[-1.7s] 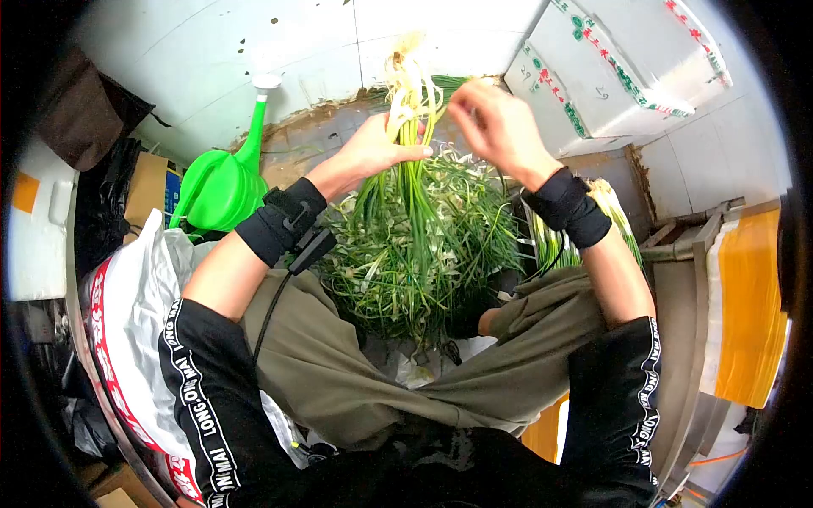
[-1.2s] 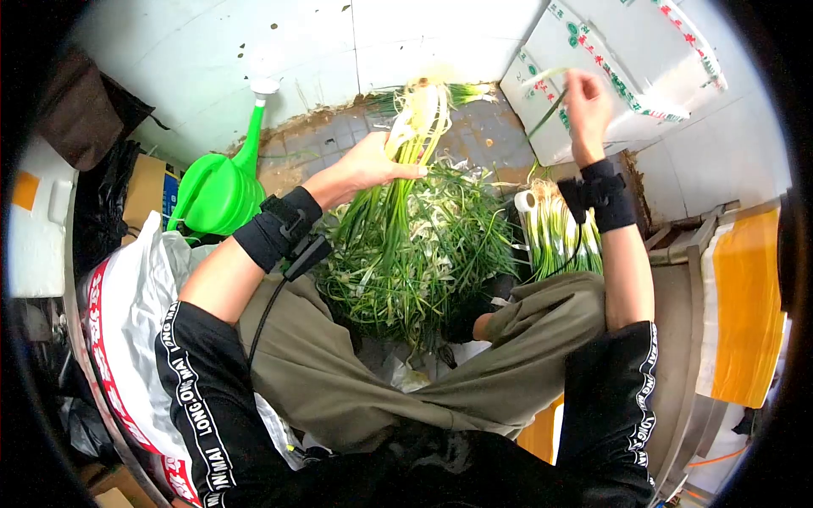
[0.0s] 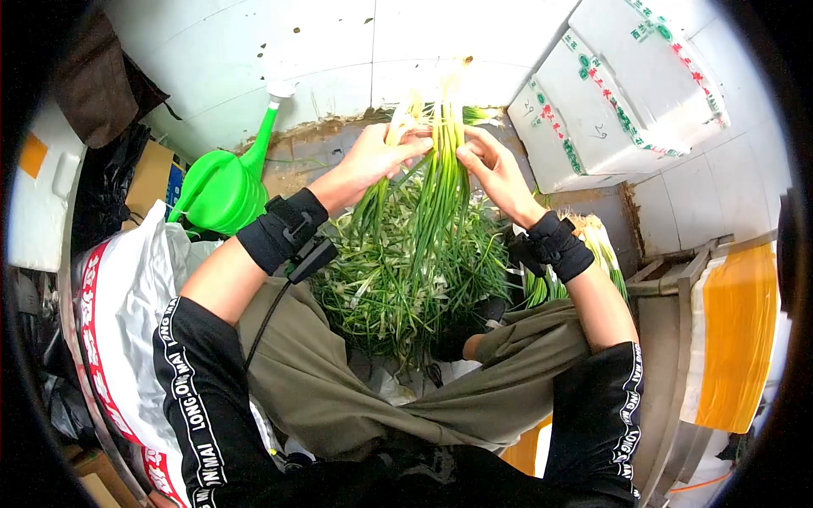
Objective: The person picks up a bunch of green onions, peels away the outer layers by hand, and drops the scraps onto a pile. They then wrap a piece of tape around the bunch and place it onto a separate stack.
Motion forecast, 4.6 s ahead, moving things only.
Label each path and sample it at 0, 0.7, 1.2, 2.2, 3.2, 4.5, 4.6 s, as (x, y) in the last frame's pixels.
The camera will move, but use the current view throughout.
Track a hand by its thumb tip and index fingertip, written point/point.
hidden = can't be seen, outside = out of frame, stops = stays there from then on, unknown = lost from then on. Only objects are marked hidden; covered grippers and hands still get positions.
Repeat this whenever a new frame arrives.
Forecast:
thick bunch of green onions: (443, 159) (438, 154) (423, 165) (421, 182) (412, 182) (409, 189) (406, 188)
left hand: (428, 139)/(432, 135) (433, 146)/(432, 137) (441, 149)/(430, 128) (444, 186)/(440, 175) (442, 171)/(440, 178) (436, 176)/(433, 179) (433, 175)/(431, 177)
right hand: (457, 151)/(454, 131) (441, 155)/(454, 138) (447, 152)/(447, 148) (595, 96)/(593, 99) (572, 89)/(573, 92) (516, 112)/(524, 115) (512, 119)/(520, 114)

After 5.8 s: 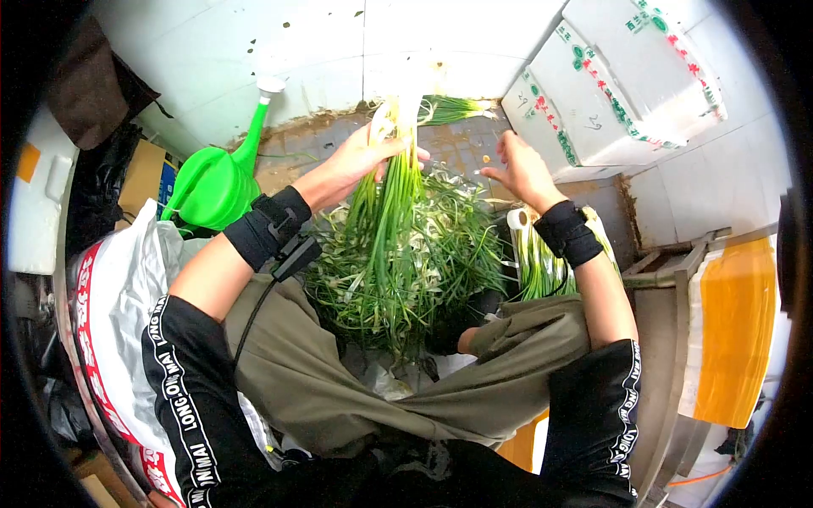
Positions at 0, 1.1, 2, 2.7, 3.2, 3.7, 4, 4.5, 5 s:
thick bunch of green onions: (400, 168) (420, 156) (431, 154) (411, 151) (414, 152) (411, 160) (411, 151) stops
left hand: (411, 132)/(416, 129) (413, 131)/(414, 131) (392, 100)/(412, 114) (422, 129)/(423, 130) (425, 139)/(420, 138) (420, 137)/(423, 138) (410, 112)/(422, 115) (415, 114)/(425, 115) (415, 118)/(409, 118)
right hand: (487, 164)/(501, 142) (436, 143)/(437, 132) (431, 161)/(430, 146) (439, 133)/(461, 106) (473, 103)/(478, 104) (525, 102)/(536, 102) (479, 172)/(476, 154) (436, 154)/(431, 150) (435, 152)/(426, 145)

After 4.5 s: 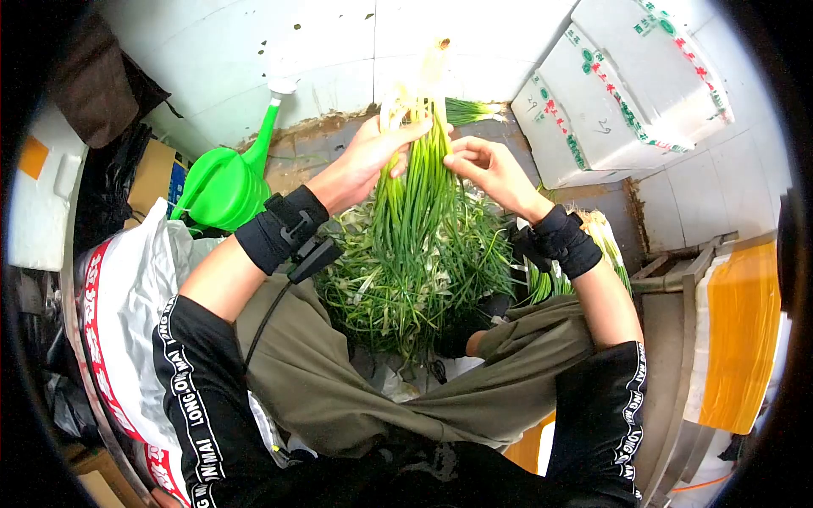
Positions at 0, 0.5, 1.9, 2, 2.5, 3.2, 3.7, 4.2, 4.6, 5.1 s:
thick bunch of green onions: (426, 155) (419, 156) (378, 135) (379, 135) (389, 142) (385, 144) (371, 135) stops
thin bunch of green onions: (389, 175) (381, 176) (343, 162) (343, 162) (348, 165) (351, 169) (334, 162) stops
left hand: (429, 118)/(438, 119) (428, 122)/(422, 122) (373, 94)/(358, 95) (370, 94)/(356, 95) (381, 100)/(366, 100) (386, 102)/(372, 104) (356, 88)/(343, 89) stops
right hand: (449, 158)/(444, 154) (447, 155)/(439, 149) (475, 212)/(476, 195) (477, 220)/(474, 203) (438, 181)/(445, 167) (462, 187)/(464, 188) (483, 242)/(476, 209) (437, 214)/(448, 200) (443, 219)/(454, 207) (435, 207)/(444, 203)

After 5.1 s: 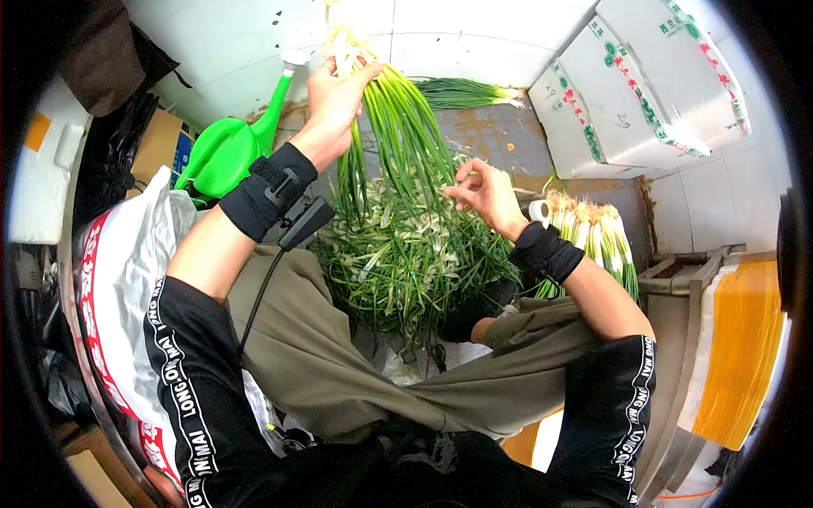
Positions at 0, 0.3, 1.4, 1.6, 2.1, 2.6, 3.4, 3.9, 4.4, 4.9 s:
thick bunch of green onions: (391, 104) (396, 100) (463, 117) (473, 117) (483, 128) (500, 133) (640, 186) (639, 221) (614, 269) (634, 261)
thin bunch of green onions: (351, 130) (355, 128) (384, 113) (391, 120) (402, 142) (402, 139) (415, 139) (428, 146) (457, 155) (456, 152)
left hand: (381, 59)/(366, 60) (383, 57)/(369, 57) (392, 62)/(426, 59) (411, 73)/(436, 72) (451, 102)/(449, 96) (421, 53)/(441, 59) (453, 87)/(454, 90) (442, 128)/(457, 98) (468, 140)/(487, 113) (470, 136)/(485, 106)
right hand: (451, 185)/(460, 182) (450, 198)/(456, 199) (496, 158)/(493, 149) (473, 142)/(469, 123) (464, 134)/(465, 128) (481, 130)/(474, 121) (632, 144)/(620, 141) (663, 194)/(651, 192) (623, 251)/(626, 256) (593, 174)/(593, 167)

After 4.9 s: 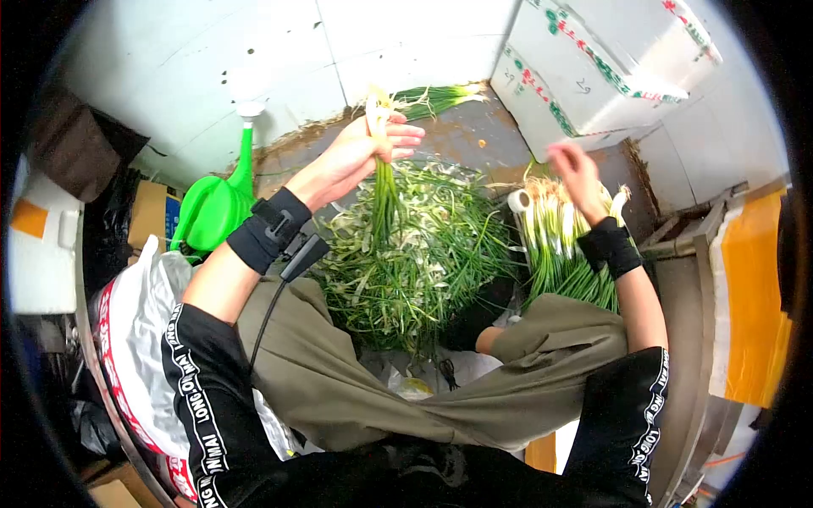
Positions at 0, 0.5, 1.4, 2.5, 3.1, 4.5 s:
thin bunch of green onions: (384, 171) (351, 174) (366, 161) (359, 166) (363, 167) (365, 172)
left hand: (390, 153)/(404, 118) (362, 154)/(368, 113) (346, 141)/(352, 134) (362, 154)/(370, 133) (364, 155)/(374, 134) (373, 160)/(382, 147)
right hand: (553, 152)/(552, 144) (359, 178)/(362, 159) (371, 144)/(377, 134) (383, 136)/(379, 123) (379, 150)/(381, 135) (387, 134)/(394, 132)

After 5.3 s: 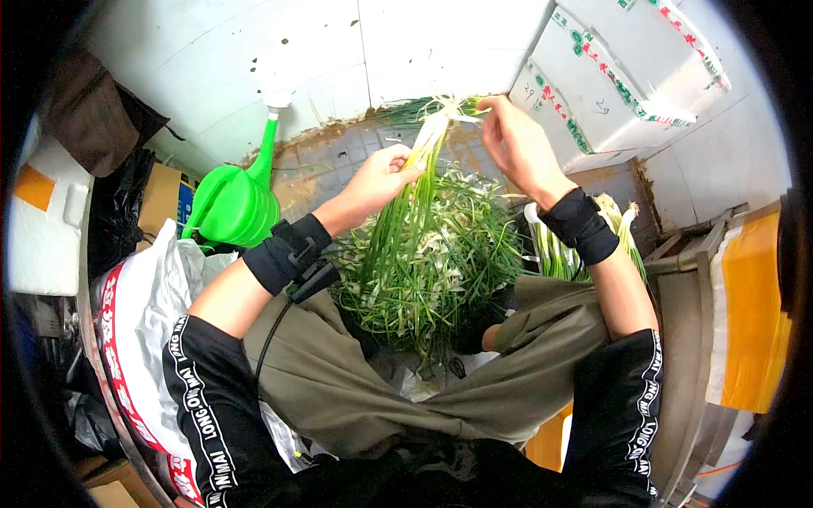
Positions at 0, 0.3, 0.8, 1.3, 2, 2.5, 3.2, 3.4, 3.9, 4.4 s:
thin bunch of green onions: (414, 178) (409, 182) (394, 166) (407, 152) (412, 170) (411, 172) (404, 174) stops
peeled green onion leaf: hidden (480, 160) (522, 146) hidden hidden hidden hidden hidden hidden hidden
left hand: (425, 163)/(426, 165) (421, 164)/(421, 169) (395, 144)/(403, 152) (403, 132)/(417, 139) (434, 161)/(436, 150) (436, 163)/(435, 153) (428, 158)/(429, 145) (428, 158)/(430, 148) (440, 176)/(443, 168) (435, 166)/(431, 154)
right hand: (488, 124)/(487, 112) (480, 131)/(481, 120) (527, 117)/(531, 121) (451, 153)/(444, 134) (449, 133)/(438, 121) (445, 151)/(434, 148) (448, 146)/(429, 140) (445, 150)/(427, 146) (453, 144)/(444, 144) (458, 143)/(453, 138)

